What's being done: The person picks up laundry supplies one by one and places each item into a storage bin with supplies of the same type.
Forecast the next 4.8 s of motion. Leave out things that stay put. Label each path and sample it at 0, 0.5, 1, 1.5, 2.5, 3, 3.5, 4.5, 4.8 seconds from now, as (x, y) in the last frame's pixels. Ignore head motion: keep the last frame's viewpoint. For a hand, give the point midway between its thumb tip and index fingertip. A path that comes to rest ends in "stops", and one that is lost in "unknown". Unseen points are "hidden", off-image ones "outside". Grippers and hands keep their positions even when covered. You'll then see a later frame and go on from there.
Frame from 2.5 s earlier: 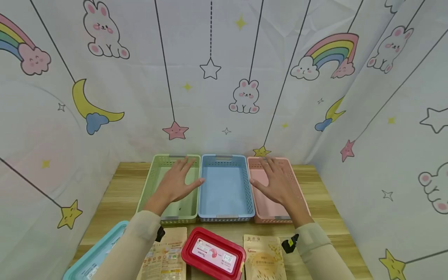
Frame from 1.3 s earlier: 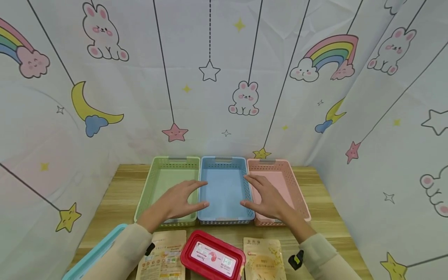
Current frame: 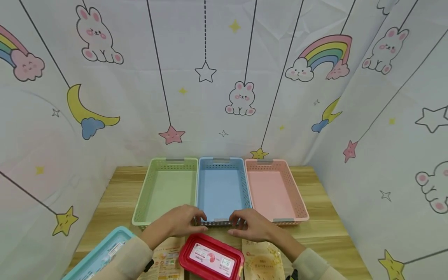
red-lidded laundry pod box: (211, 259) (211, 259) (211, 259) (211, 259) (213, 250) (215, 245) stops
left hand: (204, 225) (202, 233) (203, 238) (203, 238) (202, 232) (201, 228) (206, 229) (205, 241) (204, 241)
right hand: (225, 225) (221, 236) (221, 247) (224, 248) (222, 236) (221, 230) (218, 228) (219, 241) (220, 240)

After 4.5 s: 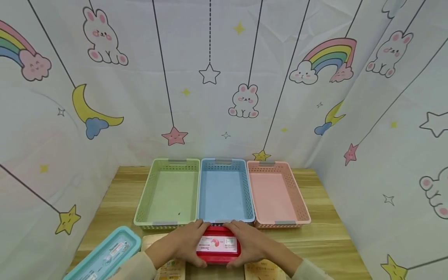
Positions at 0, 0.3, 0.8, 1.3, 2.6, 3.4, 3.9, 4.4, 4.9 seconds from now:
red-lidded laundry pod box: (217, 244) (217, 244) (217, 244) (219, 239) (223, 204) (224, 196) (223, 191) (222, 186) (224, 183)
left hand: (207, 242) (206, 242) (205, 242) (207, 237) (211, 203) (212, 195) (212, 190) (211, 185) (212, 182)
right hand: (220, 242) (221, 241) (221, 242) (224, 236) (229, 203) (230, 195) (229, 190) (228, 186) (230, 181)

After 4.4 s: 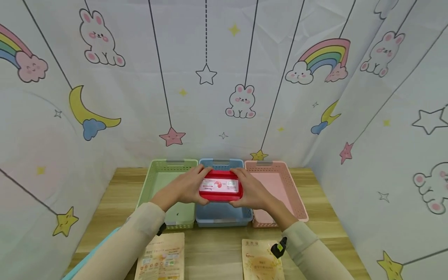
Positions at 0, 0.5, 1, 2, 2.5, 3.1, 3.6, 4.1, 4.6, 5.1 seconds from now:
red-lidded laundry pod box: (220, 186) (221, 182) (222, 180) (222, 173) (221, 170) (221, 171) (222, 173) (222, 175) stops
left hand: (208, 184) (209, 182) (210, 179) (208, 172) (207, 168) (208, 169) (209, 170) (209, 173) stops
right hand: (225, 185) (228, 181) (228, 179) (229, 172) (228, 168) (229, 169) (230, 171) (229, 173) stops

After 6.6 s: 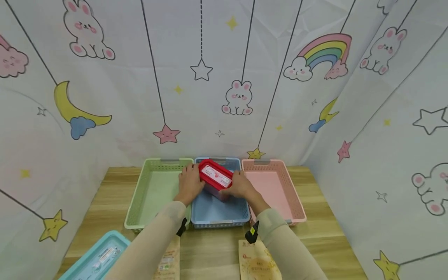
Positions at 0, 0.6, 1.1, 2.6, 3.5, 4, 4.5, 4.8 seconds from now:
red-lidded laundry pod box: (216, 178) (214, 184) (207, 185) stops
left hand: (198, 172) (199, 169) (195, 169) (205, 164) (202, 174) (205, 176) (213, 181) (216, 184)
right hand: (223, 182) (219, 184) (210, 186) (223, 174) unknown

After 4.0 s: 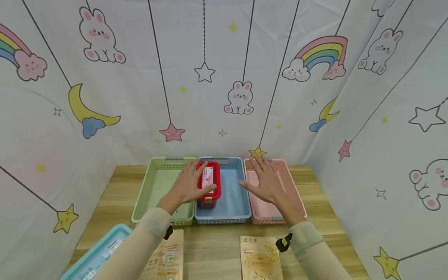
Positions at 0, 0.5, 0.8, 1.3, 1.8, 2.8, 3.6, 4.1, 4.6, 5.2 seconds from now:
yellow pouch with red bottom edge: (261, 261) (261, 261) (261, 261) (261, 261) (261, 261) (261, 261) (261, 261) (260, 259) (260, 259) (252, 254)
left hand: (207, 173) (215, 178) (218, 181) (223, 183) (234, 203) (241, 233) (242, 238) (243, 241) (241, 243) (238, 235)
right hand: (242, 169) (246, 176) (248, 178) (248, 186) (251, 203) (250, 228) (256, 238) (262, 241) (264, 242) (261, 238)

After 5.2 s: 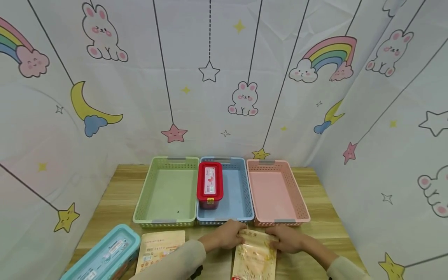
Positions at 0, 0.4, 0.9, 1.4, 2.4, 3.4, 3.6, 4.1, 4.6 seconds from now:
yellow pouch with red bottom edge: (255, 257) (253, 253) (253, 240) (252, 237) (253, 229) (261, 194) (266, 184) (270, 176) (270, 169)
left hand: (241, 237) (239, 233) (238, 224) (237, 224) (236, 222) (244, 188) (247, 180) (251, 172) (250, 161)
right hand: (264, 241) (261, 237) (263, 230) (262, 232) (266, 230) (274, 196) (277, 188) (280, 176) (280, 170)

